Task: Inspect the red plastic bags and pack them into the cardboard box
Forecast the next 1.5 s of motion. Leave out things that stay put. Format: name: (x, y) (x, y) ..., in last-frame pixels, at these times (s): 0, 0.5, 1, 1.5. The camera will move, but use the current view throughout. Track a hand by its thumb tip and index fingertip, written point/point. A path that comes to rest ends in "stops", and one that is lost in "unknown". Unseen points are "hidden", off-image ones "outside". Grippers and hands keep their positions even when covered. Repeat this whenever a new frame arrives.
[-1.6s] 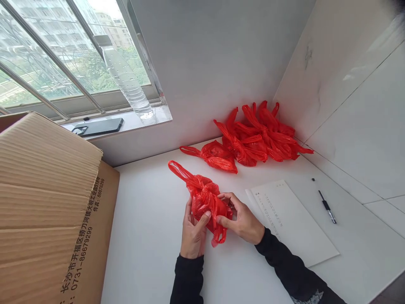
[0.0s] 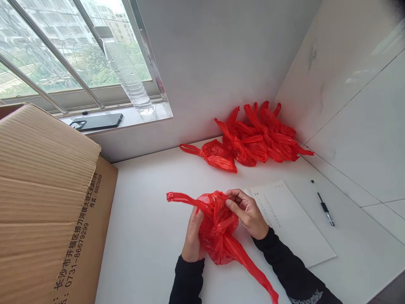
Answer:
knotted red plastic bag: (217, 226) (215, 228) (216, 216) (223, 206)
left hand: (206, 210)/(211, 202) (204, 210)/(206, 204) (207, 211)/(205, 196) (203, 209)/(199, 192)
right hand: (228, 202)/(225, 198) (220, 212)/(219, 205) (231, 199)/(230, 191) (227, 203)/(223, 191)

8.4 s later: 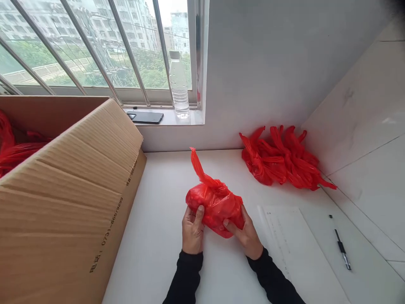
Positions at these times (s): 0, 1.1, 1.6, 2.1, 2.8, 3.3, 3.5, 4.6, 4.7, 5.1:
knotted red plastic bag: (216, 208) (226, 232) (242, 215) (223, 217) (233, 229) (234, 231) (230, 228) (237, 221) (234, 222) (230, 228)
left hand: (203, 205)/(201, 195) (222, 219)/(220, 208) (218, 220)/(223, 206) (217, 214)/(219, 208) (230, 227)/(230, 221) (231, 228)/(232, 226) (226, 222)/(225, 219) (226, 221)/(229, 208) (226, 222)/(225, 208) (223, 221)/(224, 212)
right hand: (229, 219)/(228, 199) (237, 219)/(232, 212) (243, 218)/(245, 209) (241, 215)/(241, 202) (247, 208)/(242, 205) (249, 207)/(245, 207) (246, 209)/(244, 204) (252, 208)/(245, 205) (251, 209)/(241, 201) (240, 219)/(235, 216)

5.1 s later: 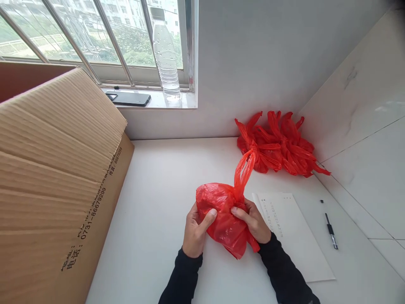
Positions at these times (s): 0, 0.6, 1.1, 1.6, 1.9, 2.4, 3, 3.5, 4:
knotted red plastic bag: (222, 216) (223, 221) (224, 212) (222, 211) (226, 209) (239, 204) (211, 202) (207, 196) (213, 195)
left hand: (215, 209)/(216, 200) (203, 207)/(210, 195) (209, 208)/(209, 197) (212, 205)/(208, 194) (221, 211)/(212, 191) (221, 211)/(215, 191) (202, 205)/(207, 203) (211, 211)/(210, 199) (219, 218)/(217, 210)
right hand: (233, 207)/(228, 204) (233, 202)/(229, 204) (235, 202)/(230, 200) (231, 207)/(227, 195) (237, 199)/(233, 191) (243, 197)/(243, 191) (233, 203)/(234, 187) (229, 206)/(227, 195) (229, 206)/(229, 194)

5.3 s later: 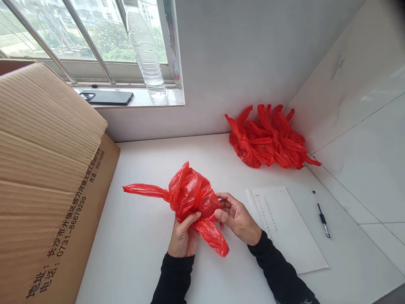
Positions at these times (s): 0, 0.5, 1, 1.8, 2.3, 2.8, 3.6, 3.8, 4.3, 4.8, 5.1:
knotted red plastic bag: (192, 197) (196, 199) (209, 206) (223, 226) (222, 250) (220, 286) hidden hidden outside outside outside
left hand: (201, 209)/(198, 197) (203, 215)/(202, 200) (213, 216)/(211, 209) (224, 229)/(222, 208) unknown
right hand: (216, 212)/(212, 200) (220, 207)/(216, 200) (225, 201)/(221, 192) (236, 205)/(232, 198) unknown

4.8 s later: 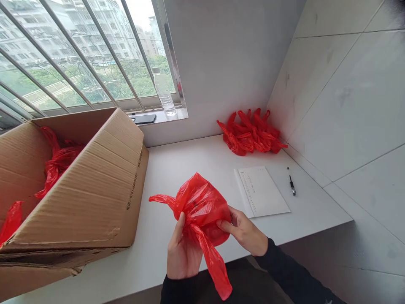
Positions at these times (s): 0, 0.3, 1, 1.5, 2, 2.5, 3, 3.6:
knotted red plastic bag: (202, 211) (199, 210) (189, 210) (218, 212) (215, 223) (209, 225) (208, 226) (215, 220)
left hand: (186, 214)/(194, 203) (183, 214)/(190, 202) (176, 218)/(178, 205) (188, 220)/(193, 209) (203, 217)/(205, 208) (195, 213)/(199, 204) (203, 221)/(196, 201) (205, 218)/(201, 202)
right hand: (218, 220)/(215, 218) (217, 217)/(213, 215) (215, 225)/(213, 211) (231, 192)/(218, 192) (224, 196)/(214, 196) (216, 209)/(213, 211) (217, 211)/(212, 199) (221, 198)/(216, 191)

